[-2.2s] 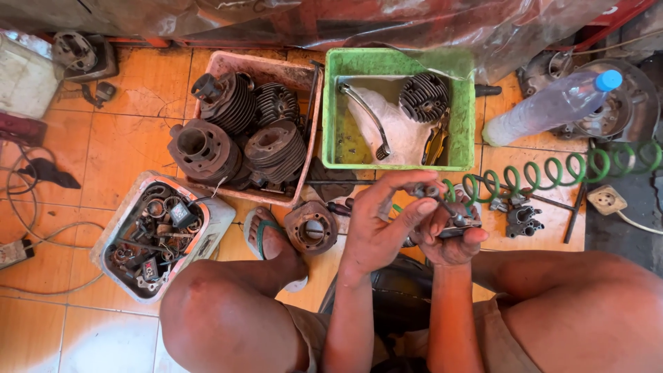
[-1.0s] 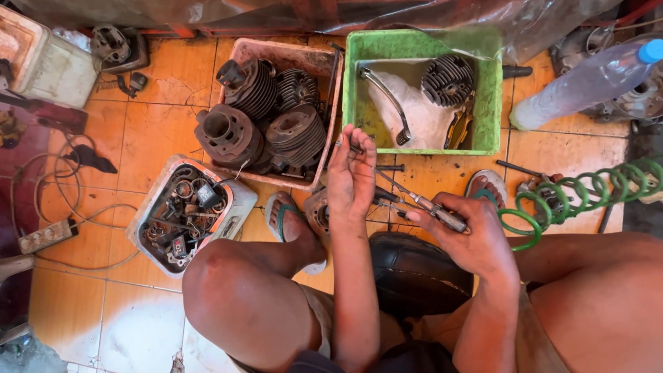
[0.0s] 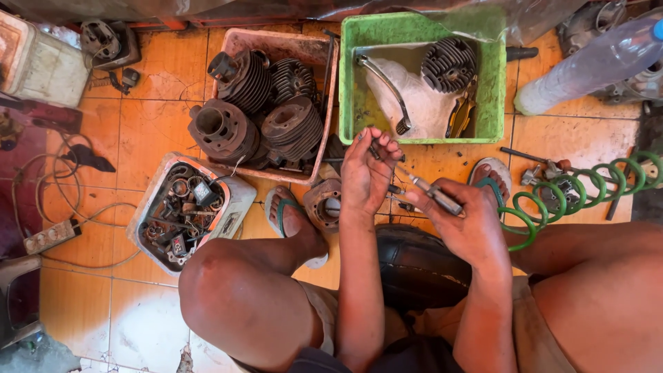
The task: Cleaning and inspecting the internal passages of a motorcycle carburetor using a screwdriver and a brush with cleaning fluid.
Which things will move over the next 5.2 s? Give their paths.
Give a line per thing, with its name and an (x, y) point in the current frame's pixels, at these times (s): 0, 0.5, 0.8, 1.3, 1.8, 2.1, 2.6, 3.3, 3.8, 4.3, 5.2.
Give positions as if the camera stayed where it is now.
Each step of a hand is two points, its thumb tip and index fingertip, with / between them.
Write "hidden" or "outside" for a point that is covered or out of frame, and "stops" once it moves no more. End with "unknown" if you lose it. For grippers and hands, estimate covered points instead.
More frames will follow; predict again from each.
metal air blow gun with green coiled hose: (437, 196) (443, 190) (443, 193) (442, 192) (436, 189) (432, 194) (415, 191) (411, 191) (411, 190) (409, 192) (415, 191)
small dark metal carburetor part: (374, 151) (383, 152) (383, 150) (385, 149) (380, 143) (376, 145) (356, 146) (355, 147) (354, 149) (352, 145) (355, 140)
left hand: (365, 128)/(377, 129) (370, 128)/(391, 144) (367, 129)/(387, 146) (372, 125)/(387, 140) (361, 128)/(376, 135) (357, 129)/(373, 136) (342, 130)/(353, 138) (343, 131)/(352, 141) (342, 133)/(351, 143) (337, 136)/(348, 140) (343, 132)/(351, 136)
right hand: (411, 191)/(431, 217) (416, 185)/(431, 210) (418, 186)/(436, 209) (420, 184)/(437, 203) (412, 185)/(428, 198) (407, 191)/(423, 201) (392, 191)/(403, 199) (389, 192)/(399, 200) (391, 190)/(402, 204) (390, 188)/(396, 203) (398, 189)/(399, 203)

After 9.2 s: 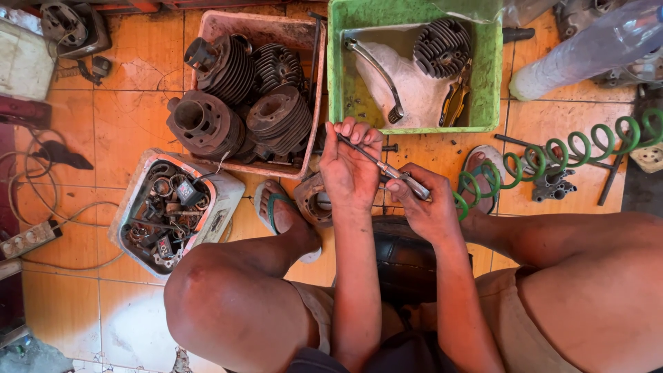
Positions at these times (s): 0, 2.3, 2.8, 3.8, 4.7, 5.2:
metal air blow gun with green coiled hose: (408, 181) outside outside (505, 157) (410, 114) (390, 113)
small dark metal carburetor part: (340, 137) (522, 128) (540, 135) hidden hidden hidden
left hand: (325, 123)/(335, 130) (526, 132)/(522, 131) (535, 140)/(532, 136) (353, 134)/(355, 127) (336, 113)/(340, 115) (338, 113)/(344, 104)
right hand: (392, 177)/(391, 191) outside outside (482, 167)/(506, 155) (384, 133)/(400, 120) (377, 136)/(397, 112)

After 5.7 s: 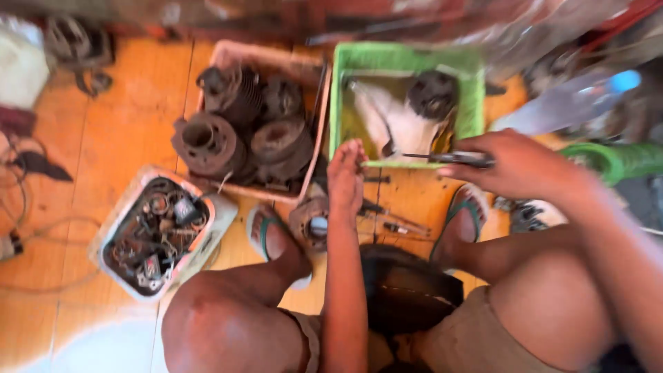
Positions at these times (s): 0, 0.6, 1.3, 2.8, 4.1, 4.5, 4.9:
metal air blow gun with green coiled hose: (464, 159) (498, 161) (511, 199) (489, 167) (504, 159) (503, 162) (493, 135)
left hand: (353, 148)/(358, 143) (351, 132)/(350, 125) (361, 121)/(362, 111) (382, 153)/(387, 145) (388, 117)/(400, 107) unknown
right hand: (450, 175)/(467, 166) (471, 178)/(484, 176) (478, 210)/(500, 202) (471, 183)/(476, 168) (477, 177)/(484, 160) (480, 179)/(482, 163) (471, 149)/(476, 139)

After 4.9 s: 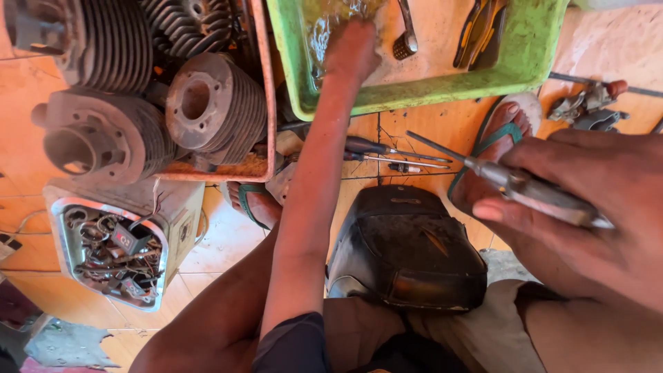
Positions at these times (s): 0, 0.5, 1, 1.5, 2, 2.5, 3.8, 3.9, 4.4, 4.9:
metal air blow gun with green coiled hose: (539, 194) (572, 197) (535, 224) (437, 267) (403, 226) (411, 230) (442, 169) (442, 166) (441, 152) (412, 184)
thin brass carburetor jet: hidden (399, 32) (400, 113) (369, 111) (348, 96) (349, 88) hidden hidden hidden hidden
left hand: (362, 55)/(368, 31) (383, 55)/(377, 49) (392, 134)/(385, 132) (359, 119)/(363, 106) (342, 104)/(353, 100) (345, 95)/(357, 88) (350, 7)/outside outside (368, 12)/outside (349, 81)/(360, 65)
right hand: (491, 219)/(504, 188) (526, 222)/(544, 210) (506, 251)/(538, 219) (420, 281)/(441, 266) (393, 235)/(409, 227) (395, 233)/(419, 230) (421, 165)/(435, 170) (419, 158)/(435, 161) (418, 146)/(434, 146) (389, 191)/(406, 183)

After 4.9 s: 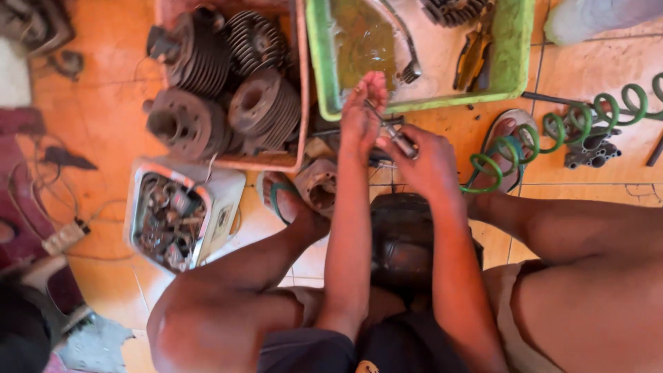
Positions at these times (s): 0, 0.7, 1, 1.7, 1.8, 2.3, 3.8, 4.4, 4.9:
metal air blow gun with green coiled hose: (400, 141) (389, 166) (389, 166) (390, 169) (387, 166) (379, 152) (433, 122) (422, 131) (422, 127)
dirty brown rag: (325, 130) (325, 130) (325, 130) (325, 130) (325, 130) (319, 122) (399, 156) (386, 176) (379, 170)
left hand: (361, 84)/(370, 74) (344, 126)/(348, 121) (344, 128)/(349, 123) (338, 135)/(339, 134) (338, 137)/(331, 132) (366, 137)/(334, 127) (401, 112)/(405, 89) (388, 105)/(398, 118) (395, 105)/(390, 96)
right hand: (381, 144)/(397, 144) (375, 172)/(388, 170) (375, 174)/(389, 174) (376, 171)/(389, 174) (374, 167)/(385, 170) (367, 153)/(383, 160) (391, 116)/(418, 108) (405, 126)/(403, 125) (407, 117)/(404, 119)

